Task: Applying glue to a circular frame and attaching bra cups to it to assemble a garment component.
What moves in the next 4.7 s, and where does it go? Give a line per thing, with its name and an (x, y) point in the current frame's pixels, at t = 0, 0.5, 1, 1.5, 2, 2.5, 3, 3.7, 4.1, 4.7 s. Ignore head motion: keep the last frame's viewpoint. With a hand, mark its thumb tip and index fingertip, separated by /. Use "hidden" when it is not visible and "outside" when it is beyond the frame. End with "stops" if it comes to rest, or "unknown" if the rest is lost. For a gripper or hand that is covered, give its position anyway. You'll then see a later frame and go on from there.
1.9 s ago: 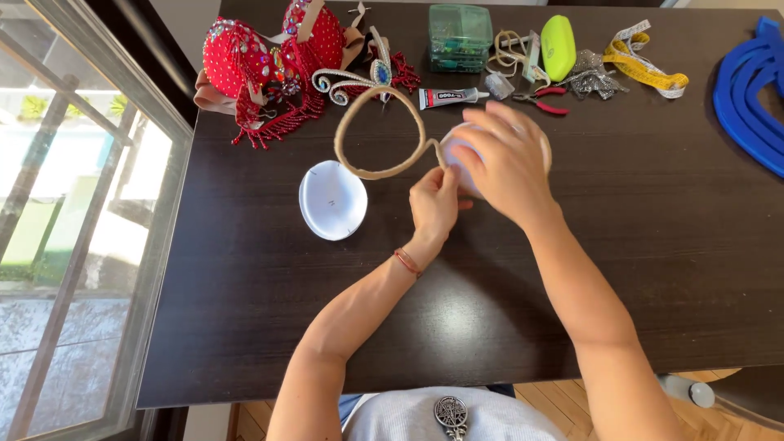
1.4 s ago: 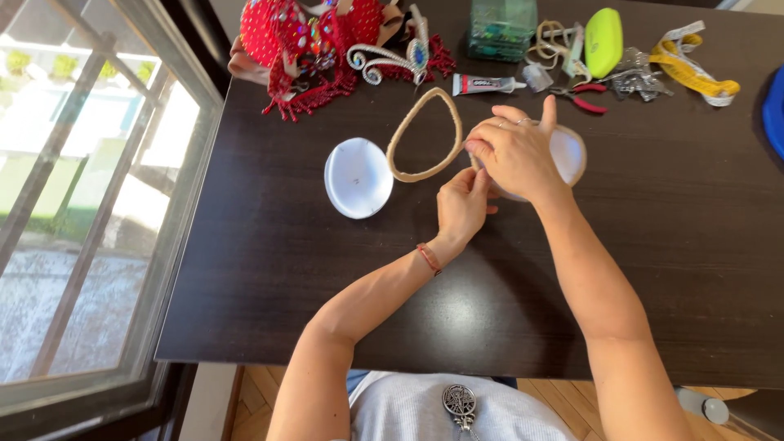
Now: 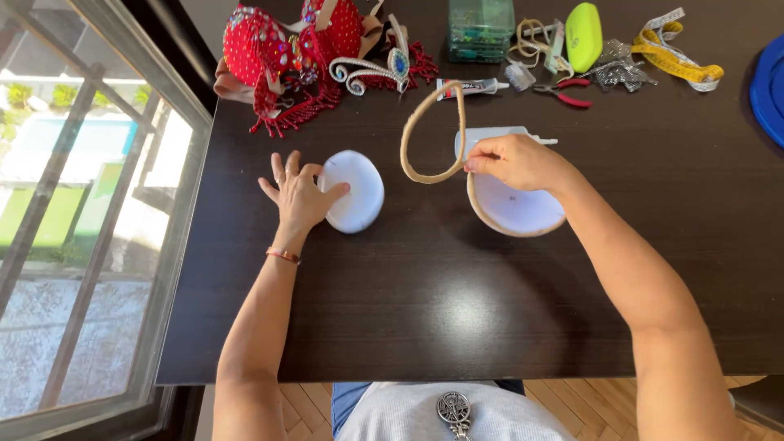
tan double-loop bra frame: (467, 165) (448, 180) (444, 186) (446, 188) (444, 189) (438, 184) (435, 156) (438, 161) stops
white foam bra cup: (352, 191) (374, 151) (392, 162) (394, 160) (394, 163) (392, 160) (421, 100) (438, 108) stops
white foam bra cup: (517, 196) (508, 218) (502, 220) (503, 223) (502, 222) (491, 219) (458, 217) (445, 221) stops
left hand: (348, 185)/(323, 170) (348, 146)/(332, 131) (356, 147)/(358, 121) (350, 146)/(354, 121) (340, 148)/(364, 125) (307, 146)/(378, 117) (381, 145)/(400, 107) (426, 139)/(412, 116) (430, 142)/(403, 118) (428, 143)/(404, 121)
right hand: (467, 166)/(468, 171) (451, 182)/(456, 187) (450, 186)/(452, 193) (451, 187)/(453, 193) (451, 189)/(452, 194) (443, 185)/(444, 190) (436, 158)/(434, 160) (439, 163)/(439, 168) (438, 168)/(439, 173) (438, 169)/(439, 173)

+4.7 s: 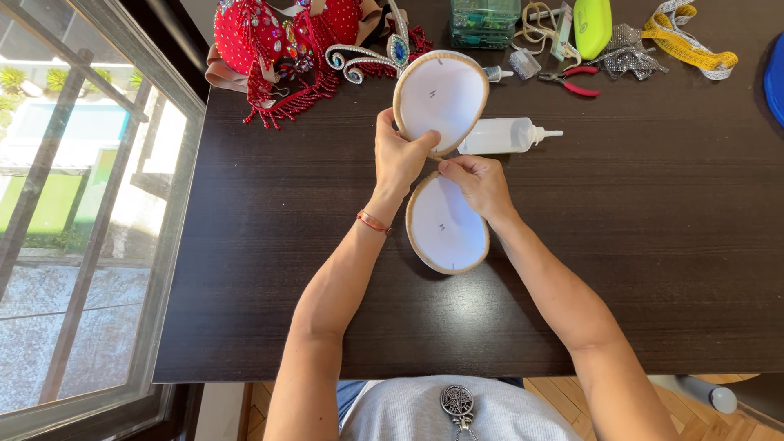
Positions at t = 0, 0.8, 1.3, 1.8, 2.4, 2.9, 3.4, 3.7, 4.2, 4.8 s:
tan double-loop bra frame: (440, 160) (436, 171) (432, 176) (430, 181) (430, 183) (431, 184) (426, 194) (429, 192) (428, 192) (451, 167)
white foam bra cup: (441, 102) (437, 106) (429, 118) (408, 143) (408, 144) (409, 146) (395, 149) (400, 143) (402, 139) (400, 136)
white foam bra cup: (447, 222) (456, 233) (452, 236) (448, 237) (447, 239) (448, 240) (455, 252) (458, 252) (457, 252) (500, 215)
left hand: (429, 137)/(404, 113) (405, 113)/(411, 85) (397, 113)/(401, 74) (399, 126)/(405, 95) (410, 131)/(405, 107) (401, 135)/(406, 114) (376, 128)/(392, 109) (374, 123)/(391, 115) (376, 118)/(398, 105) (393, 159)/(394, 136)
right hand: (439, 164)/(440, 168) (436, 175)/(435, 178) (432, 181)/(433, 183) (430, 186)/(431, 187) (427, 190)/(431, 191) (428, 190)/(432, 194) (429, 203)/(430, 205) (428, 203)/(429, 205) (427, 200)/(427, 201) (453, 168)/(454, 167)

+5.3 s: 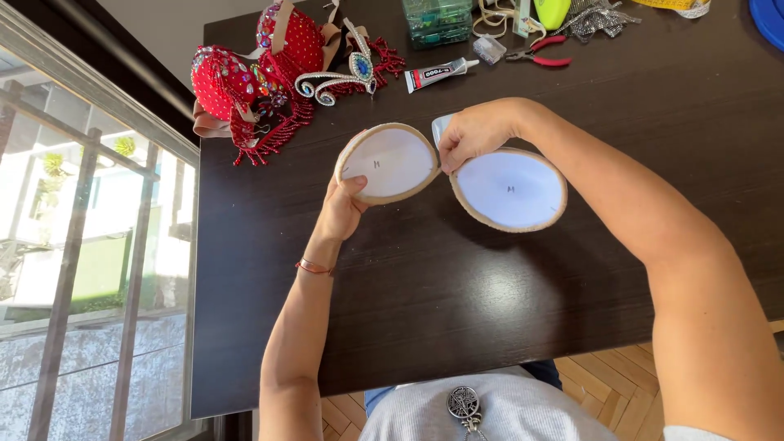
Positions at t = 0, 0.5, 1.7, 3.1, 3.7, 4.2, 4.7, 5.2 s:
tan double-loop bra frame: (442, 167) (418, 145) (455, 140) (459, 129) (458, 134) (463, 133) stops
white foam bra cup: (387, 163) (367, 158) (396, 168) (400, 151) (396, 151) (402, 151) (406, 142) (404, 138)
white foam bra cup: (508, 190) (478, 131) (534, 126) (542, 129) (536, 133) (545, 131) stops
left hand: (367, 177)/(364, 138) (348, 172)/(337, 146) (377, 196)/(358, 141) (425, 160)/(394, 159) (420, 158)/(387, 155) (424, 163)/(393, 155) (413, 163)/(385, 146) (370, 155)/(360, 127)
right hand: (443, 174)/(447, 174) (539, 96)/(570, 57) (463, 145)/(455, 140) (463, 132)/(458, 129) (446, 151)/(455, 126) (462, 137)/(464, 135) stops

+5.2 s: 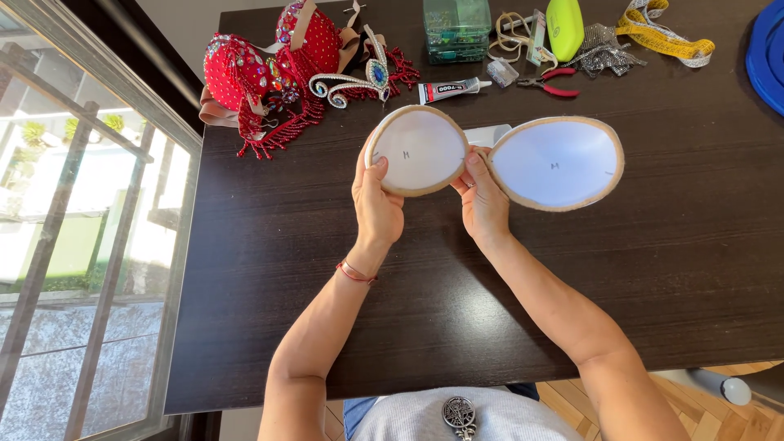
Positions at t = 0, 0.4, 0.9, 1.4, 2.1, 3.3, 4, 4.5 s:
tan double-loop bra frame: (478, 149) (483, 148) (482, 152) (467, 151) (406, 148) (437, 182) (458, 172) (464, 182)
white foam bra cup: (416, 151) (419, 150) (412, 159) (400, 154) (354, 156) (385, 191) (398, 181) (400, 195)
white foam bra cup: (555, 163) (563, 168) (566, 183) (549, 162) (467, 146) (491, 154) (533, 157) (554, 185)
left hand: (381, 164)/(373, 136) (383, 163)/(379, 122) (367, 170)/(373, 126) (357, 152)/(357, 114) (318, 156)/(311, 128) (348, 174)/(352, 164) (360, 174)/(363, 148) (302, 174)/(376, 152)
right hand: (475, 155)/(475, 152) (481, 156)/(481, 152) (477, 162)/(477, 154) (457, 170)/(457, 139) (495, 201)/(501, 192) (526, 152)/(517, 146) (458, 172)/(452, 148) (467, 186)/(464, 156)

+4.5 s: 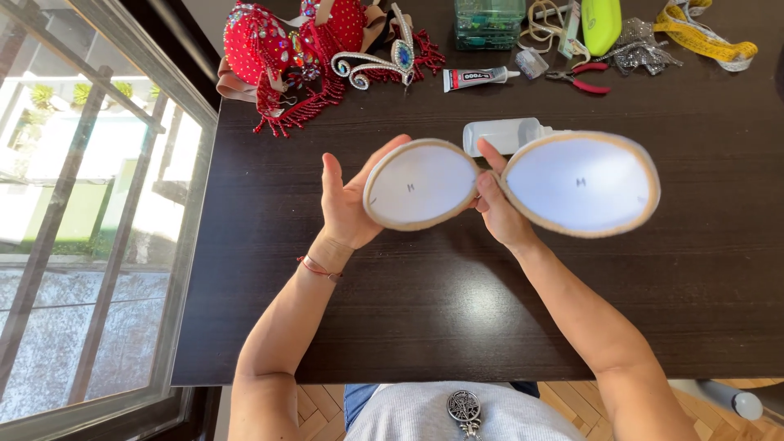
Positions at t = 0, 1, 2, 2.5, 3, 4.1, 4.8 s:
tan double-loop bra frame: (489, 174) (484, 192) (529, 166) (550, 156) (560, 131) (533, 144) (529, 151)
white foam bra cup: (421, 184) (432, 191) (457, 145) (479, 122) (502, 112) (467, 141) (467, 146)
white foam bra cup: (581, 184) (554, 238) (597, 230) (618, 228) (655, 139) (630, 154) (622, 165)
left hand: (325, 155)/(401, 136) (462, 235)/(417, 149) (453, 202)/(388, 138) (494, 194)/(445, 147) (442, 175)/(443, 196) (427, 146)/(407, 110) (426, 149)/(397, 101)
right hand: (489, 179)/(488, 147) (474, 196)/(483, 178) (512, 166)/(525, 160) (548, 157)/(561, 151) (566, 126)/(564, 118) (537, 143)/(542, 130) (536, 151)/(541, 134)

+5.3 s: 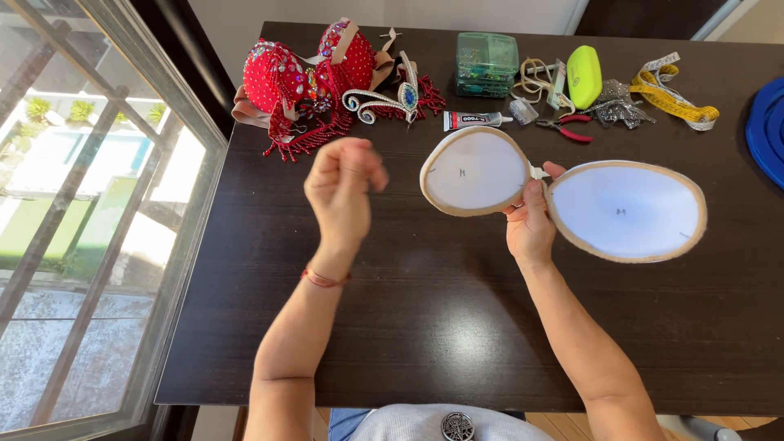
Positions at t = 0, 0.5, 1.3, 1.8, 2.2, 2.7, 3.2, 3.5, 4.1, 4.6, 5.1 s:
tan double-loop bra frame: (539, 181) (534, 183) (512, 183) (505, 176) (501, 176) (501, 175) (502, 178) (505, 179) (487, 181) stops
white foam bra cup: (475, 170) (467, 175) (449, 178) (444, 172) (443, 173) (445, 174) (447, 178) (445, 182) (427, 193) (430, 190) (435, 197)
white foam bra cup: (626, 211) (619, 220) (589, 201) (585, 196) (575, 195) (574, 195) (575, 199) (580, 189) (558, 192) (560, 185) (564, 185)
left hand: (353, 149)/(363, 143) (381, 150)/(375, 146) (406, 158)/(411, 136) (401, 162)/(407, 138) (403, 168)/(406, 141) (411, 172)/(413, 144) (416, 175)/(419, 147) (420, 174)/(422, 131) (457, 184)/(465, 177) (461, 181)/(461, 178) (464, 186)/(463, 182)
right hand: (540, 184)/(550, 167) (533, 188)/(546, 171) (511, 187)/(518, 167) (487, 196)/(505, 161) (480, 194)/(490, 168) (481, 193)/(485, 174) (481, 197)/(489, 178) (484, 196)/(492, 168) (467, 201)/(477, 183) (469, 195)/(478, 174) (487, 186)/(485, 192)

